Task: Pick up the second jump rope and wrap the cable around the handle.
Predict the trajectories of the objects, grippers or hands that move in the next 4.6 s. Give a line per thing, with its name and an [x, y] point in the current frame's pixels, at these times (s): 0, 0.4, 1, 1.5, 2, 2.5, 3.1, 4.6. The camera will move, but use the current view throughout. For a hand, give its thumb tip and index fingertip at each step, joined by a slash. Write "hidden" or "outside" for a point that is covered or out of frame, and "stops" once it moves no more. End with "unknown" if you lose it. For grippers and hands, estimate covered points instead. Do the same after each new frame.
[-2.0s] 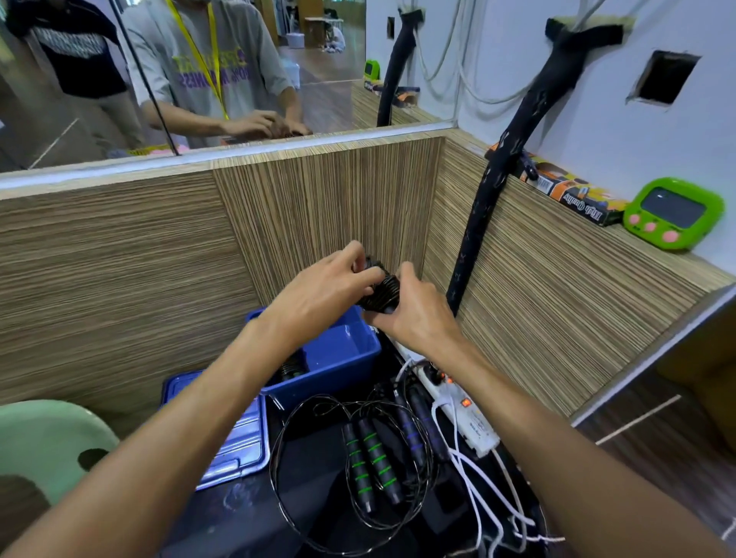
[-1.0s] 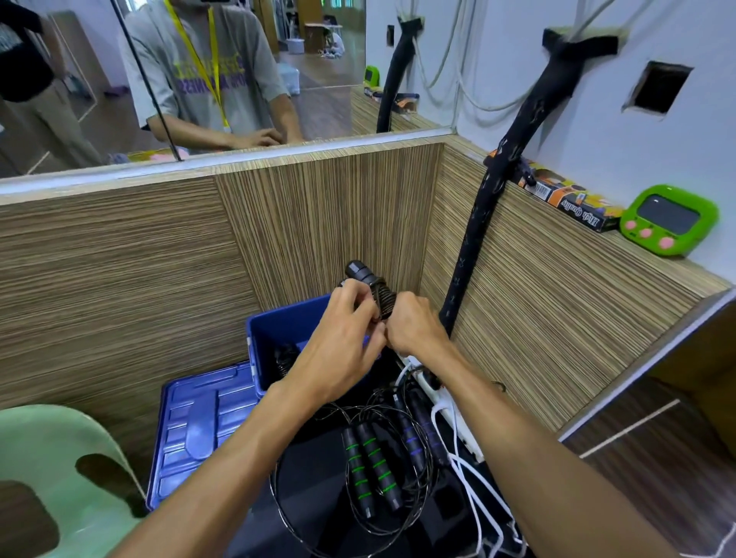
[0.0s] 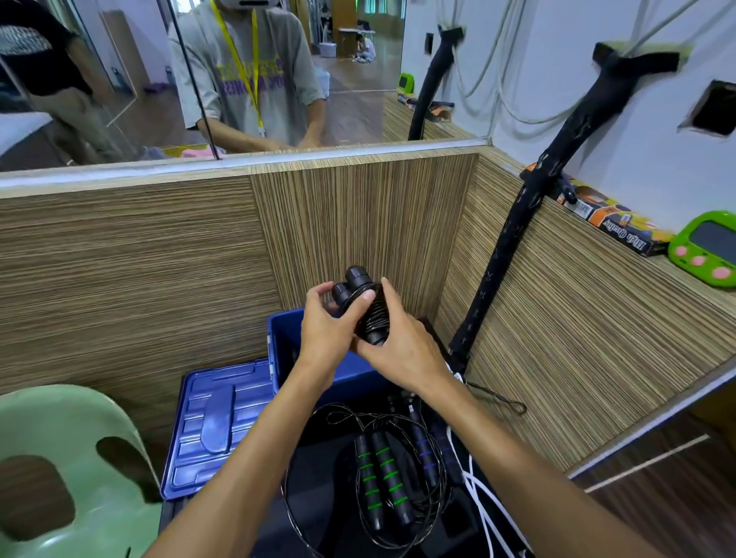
black-handled jump rope: [366, 306] [351, 321] [348, 302] [347, 313] [351, 318] [363, 293] [361, 299] [345, 314]
left hand: [369, 291]/[336, 279] [340, 294]/[341, 297] [339, 275]/[343, 287] [342, 271]/[352, 283] [351, 271]/[363, 280] [382, 331]/[373, 329] [356, 311]/[368, 334] [287, 251]/[340, 289]
right hand: [344, 336]/[388, 273] [358, 284]/[354, 300] [361, 269]/[349, 293] [352, 266]/[350, 276] [355, 263]/[342, 261] [353, 248]/[356, 248] [360, 246]/[355, 260] [357, 250]/[341, 261]

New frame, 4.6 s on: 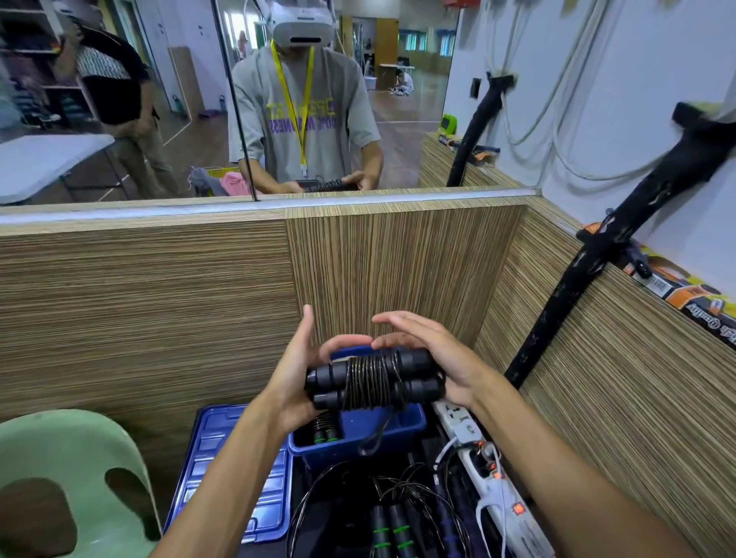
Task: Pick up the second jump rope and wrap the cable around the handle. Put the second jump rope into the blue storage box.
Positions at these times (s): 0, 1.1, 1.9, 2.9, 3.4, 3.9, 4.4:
black-handled jump rope: [374, 381] [380, 389] [422, 386] [394, 365] [374, 364] [359, 370] [356, 384]
left hand: [316, 308]/[370, 350] [349, 335]/[389, 342] [376, 349]/[406, 366] [385, 370]/[377, 349] [368, 368]/[344, 351] [352, 388]/[337, 368] [351, 412]/[333, 387]
right hand: [392, 312]/[373, 320] [385, 312]/[354, 361] [413, 307]/[413, 335] [420, 318]/[413, 308] [369, 392]/[385, 354] [354, 401]/[368, 366] [359, 421]/[364, 385]

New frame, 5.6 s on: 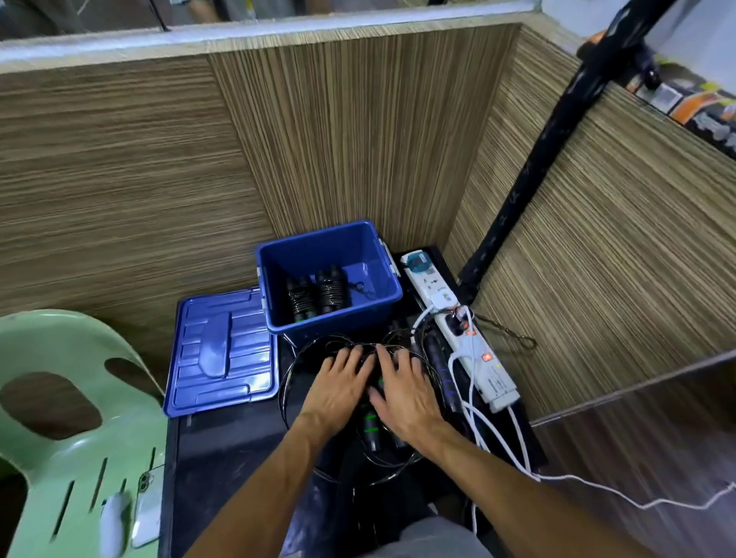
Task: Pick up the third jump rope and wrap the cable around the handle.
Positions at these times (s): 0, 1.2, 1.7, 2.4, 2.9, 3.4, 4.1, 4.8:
jump rope with green-striped handles: [375, 420] [369, 322] [348, 250] [387, 199] [343, 184] [290, 158] [305, 162] [334, 285]
left hand: [356, 388]/[370, 349] [353, 342]/[353, 298] [329, 276]/[324, 214] [411, 231]/[335, 174] [324, 221]/[280, 153] [249, 204]/[261, 205] [378, 229]/[380, 233] [333, 226]/[293, 214]
right hand: [369, 391]/[382, 344] [395, 352]/[374, 281] [378, 278]/[373, 217] [431, 221]/[409, 158] [391, 204]/[376, 151] [306, 189]/[316, 145] [314, 203]/[338, 157] [375, 276]/[352, 210]

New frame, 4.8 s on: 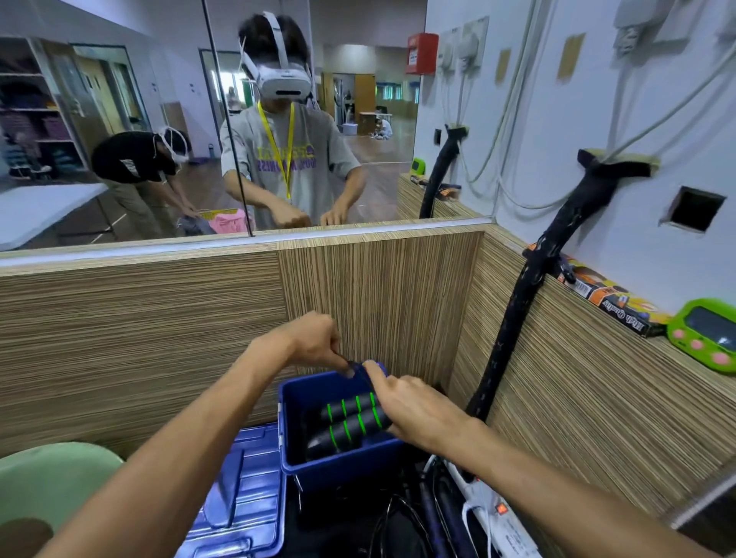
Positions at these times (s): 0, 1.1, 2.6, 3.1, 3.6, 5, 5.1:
jump rope with green-striped handles: [351, 421] [343, 354] [376, 312] [375, 344] [374, 375] [375, 351] [375, 364]
left hand: [357, 370]/[327, 360] [358, 368]/[365, 373] [383, 345]/[388, 381] unknown
right hand: [389, 413]/[371, 357] [380, 372]/[365, 347] [411, 329]/[410, 311] unknown

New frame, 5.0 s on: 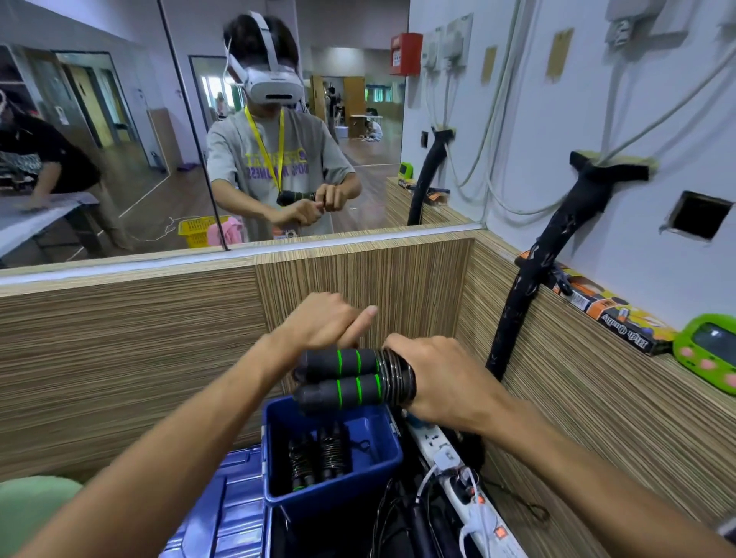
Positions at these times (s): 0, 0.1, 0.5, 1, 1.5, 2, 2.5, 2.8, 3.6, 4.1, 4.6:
jump rope with green-striped handles: [357, 379] [357, 394] [404, 339] [390, 298] [355, 332] [377, 397] [422, 334] [399, 291] [394, 288] [379, 292] [392, 312]
left hand: [383, 305]/[345, 336] [391, 300]/[350, 328] [417, 296]/[390, 313] [387, 328]/[384, 365] [354, 341]/[360, 356] [412, 307]/[361, 326] [429, 296]/[402, 302] [385, 290]/[390, 317] [389, 316]/[396, 338] [363, 315]/[373, 356] [380, 307]/[381, 312]
right hand: [392, 384]/[393, 368] [397, 391]/[397, 373] [418, 335]/[411, 318] [422, 316]/[426, 300] [391, 346]/[386, 324] [413, 392]/[412, 376] [433, 324]/[430, 311] [431, 309]/[437, 287] [430, 303]/[436, 285] [415, 312]/[416, 294] [426, 340]/[423, 317]

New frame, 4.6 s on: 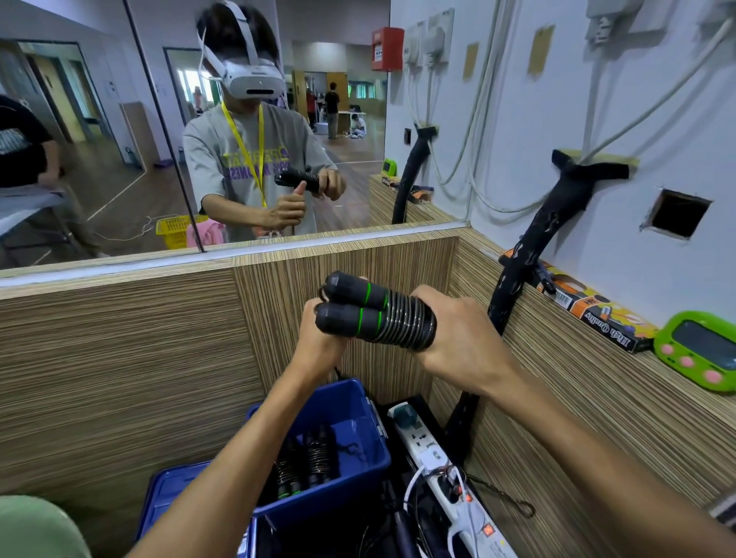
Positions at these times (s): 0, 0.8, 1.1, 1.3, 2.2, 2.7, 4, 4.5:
jump rope with green-striped handles: [377, 314] [375, 349] [393, 315] [384, 320] [367, 319] [375, 314] [357, 331] [349, 323]
left hand: [365, 308]/[366, 314] [398, 285]/[367, 302] [382, 297]/[368, 294] [369, 298]/[363, 309] [365, 328]/[364, 336] [361, 337]/[365, 333] [343, 340]/[331, 352] [336, 338]/[357, 361]
right hand: [412, 342]/[409, 319] [423, 342]/[411, 322] [420, 325]/[422, 293] [412, 329]/[414, 298] [404, 324]/[408, 296] [413, 326]/[416, 300] [397, 337]/[398, 312] [390, 333]/[391, 308]

